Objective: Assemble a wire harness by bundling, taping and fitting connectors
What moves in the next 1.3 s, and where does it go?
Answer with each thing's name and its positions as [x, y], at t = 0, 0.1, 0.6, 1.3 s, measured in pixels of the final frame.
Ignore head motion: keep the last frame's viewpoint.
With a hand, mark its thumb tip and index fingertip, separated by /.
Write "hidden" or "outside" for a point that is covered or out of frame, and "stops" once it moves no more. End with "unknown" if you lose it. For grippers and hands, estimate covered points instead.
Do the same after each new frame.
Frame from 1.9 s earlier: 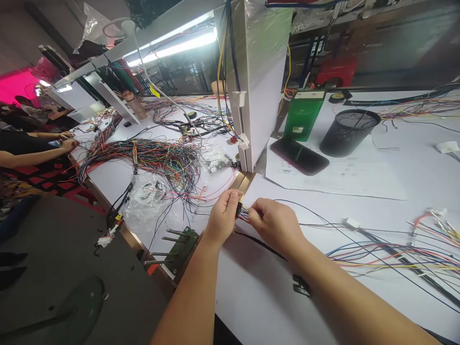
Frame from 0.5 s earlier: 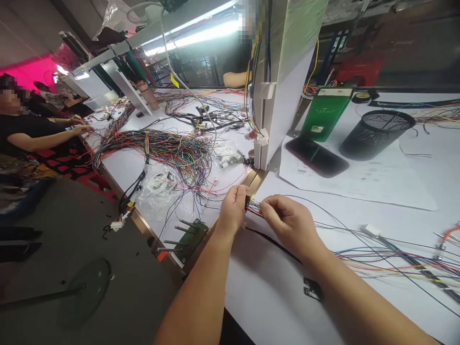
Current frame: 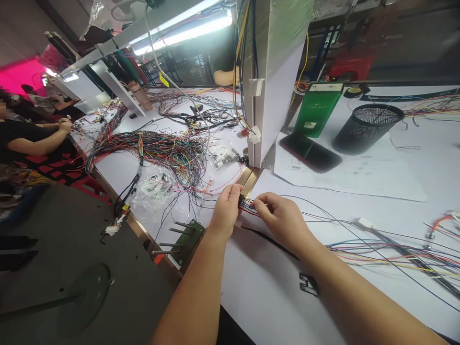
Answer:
right hand: [257, 203]/[255, 210] [257, 206]/[256, 213] [261, 207]/[263, 215] [257, 206]/[256, 213]

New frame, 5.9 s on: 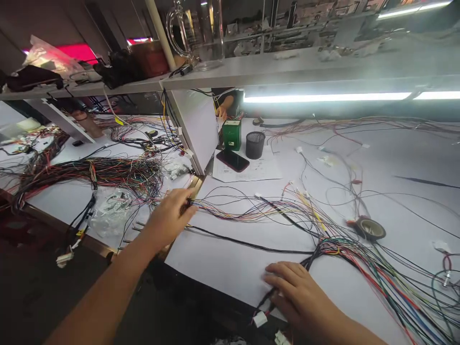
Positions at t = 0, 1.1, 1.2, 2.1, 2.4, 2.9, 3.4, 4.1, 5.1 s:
multicolored wire harness with black connector: [316, 244] [323, 255] [320, 257] [248, 259] [140, 262] [145, 244] [162, 266] [211, 294] [212, 298]
right hand: [279, 295]/[264, 282] [129, 270]/[161, 247] [170, 256]/[193, 248] [278, 271]/[263, 245] [111, 290]/[132, 276] [139, 262]/[146, 261] [157, 244]/[167, 271] [176, 240]/[186, 254] [183, 243]/[191, 259]

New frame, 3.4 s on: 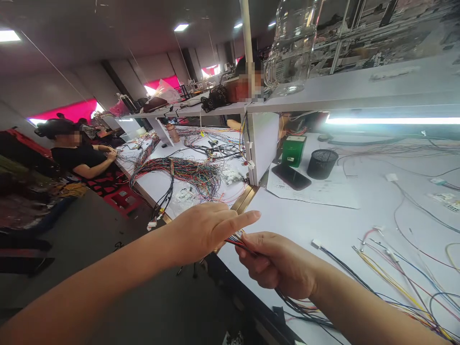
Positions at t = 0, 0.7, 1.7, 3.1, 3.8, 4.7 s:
multicolored wire harness with black connector: [248, 249] [276, 294] [280, 296] [385, 301] [336, 288] [277, 275]
roll of black tape: hidden hidden hidden outside hidden [273, 245]
left hand: [225, 228]/[256, 214] [233, 208]/[241, 213] [234, 215]/[241, 225] [242, 225]/[242, 218] [246, 232]/[245, 228] [255, 227]/[261, 224]
right hand: [244, 231]/[246, 255] [247, 234]/[251, 249] [253, 238]/[257, 255] outside unknown

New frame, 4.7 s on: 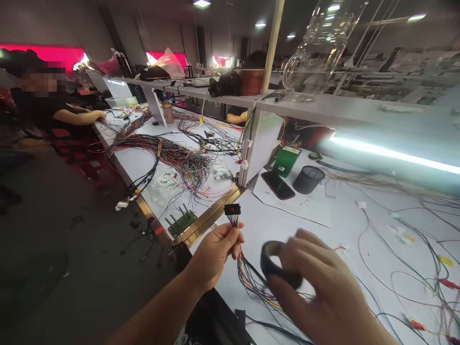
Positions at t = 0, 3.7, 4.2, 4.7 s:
multicolored wire harness with black connector: [250, 283] [198, 223] [196, 242] [219, 243]
roll of black tape: [280, 265] hidden hidden [242, 237]
left hand: [238, 229]/[244, 228] [201, 228]/[219, 225] [183, 235]/[225, 225] [193, 213]/[209, 214]

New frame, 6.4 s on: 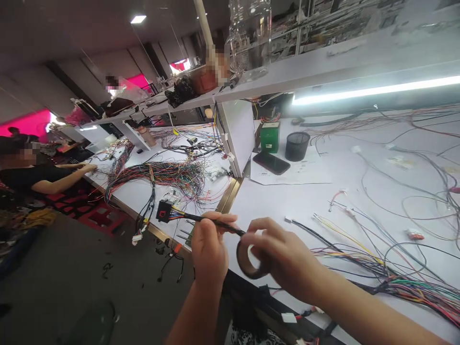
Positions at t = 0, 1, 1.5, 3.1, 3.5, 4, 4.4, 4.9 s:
multicolored wire harness with black connector: [338, 264] [347, 260] [339, 268] [366, 267] [372, 262] [356, 273] [360, 262] [361, 274]
roll of black tape: [253, 256] [261, 258] [272, 244] [286, 224] [291, 238] [287, 224] [286, 241] [290, 240]
left hand: [202, 221]/[217, 218] [241, 217]/[244, 208] [235, 219]/[238, 196] [256, 216]/[268, 216] [249, 208]/[259, 211] [273, 219]/[281, 217] [275, 217]/[277, 215] [272, 210]/[280, 213]
right hand: [262, 245]/[244, 234] [272, 253]/[251, 246] [287, 238]/[273, 219] [301, 231]/[287, 212] [296, 231]/[282, 222] [287, 229]/[283, 223] [296, 244]/[283, 233] [313, 237]/[299, 216]

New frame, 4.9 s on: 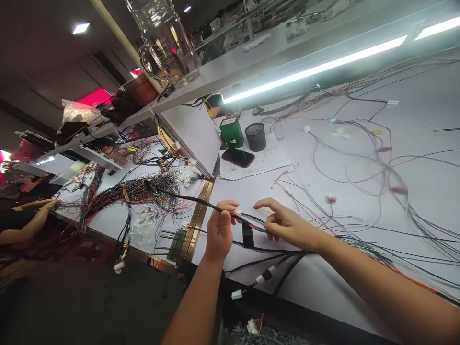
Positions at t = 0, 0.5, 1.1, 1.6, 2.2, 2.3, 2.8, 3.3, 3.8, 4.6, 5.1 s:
multicolored wire harness with black connector: [302, 251] [303, 251] [318, 242] [305, 247] [302, 247] [302, 246] [306, 240] [309, 242] [307, 244] [313, 240] [302, 247]
roll of black tape: [248, 235] [267, 213] [254, 234] [265, 214] [275, 212] [274, 213] [269, 229] [287, 214] [279, 231] [284, 217] [283, 230]
left hand: [223, 212]/[234, 212] [217, 212]/[229, 213] [242, 213]/[247, 211] [236, 214]/[248, 213] [233, 210]/[242, 210] [243, 211]/[253, 211] [264, 211]/[269, 207] [260, 216]/[269, 214] [267, 205]/[271, 204] [286, 223]/[294, 222] [281, 211]/[283, 208]
right hand: [267, 227]/[254, 209] [266, 216]/[259, 210] [266, 227]/[254, 217] [269, 216]/[266, 211] [278, 219]/[271, 212] [278, 220]/[272, 214] [281, 219]/[272, 209] [287, 221]/[280, 213] [294, 228]/[284, 223] [290, 220]/[281, 211] [300, 230]/[283, 228]

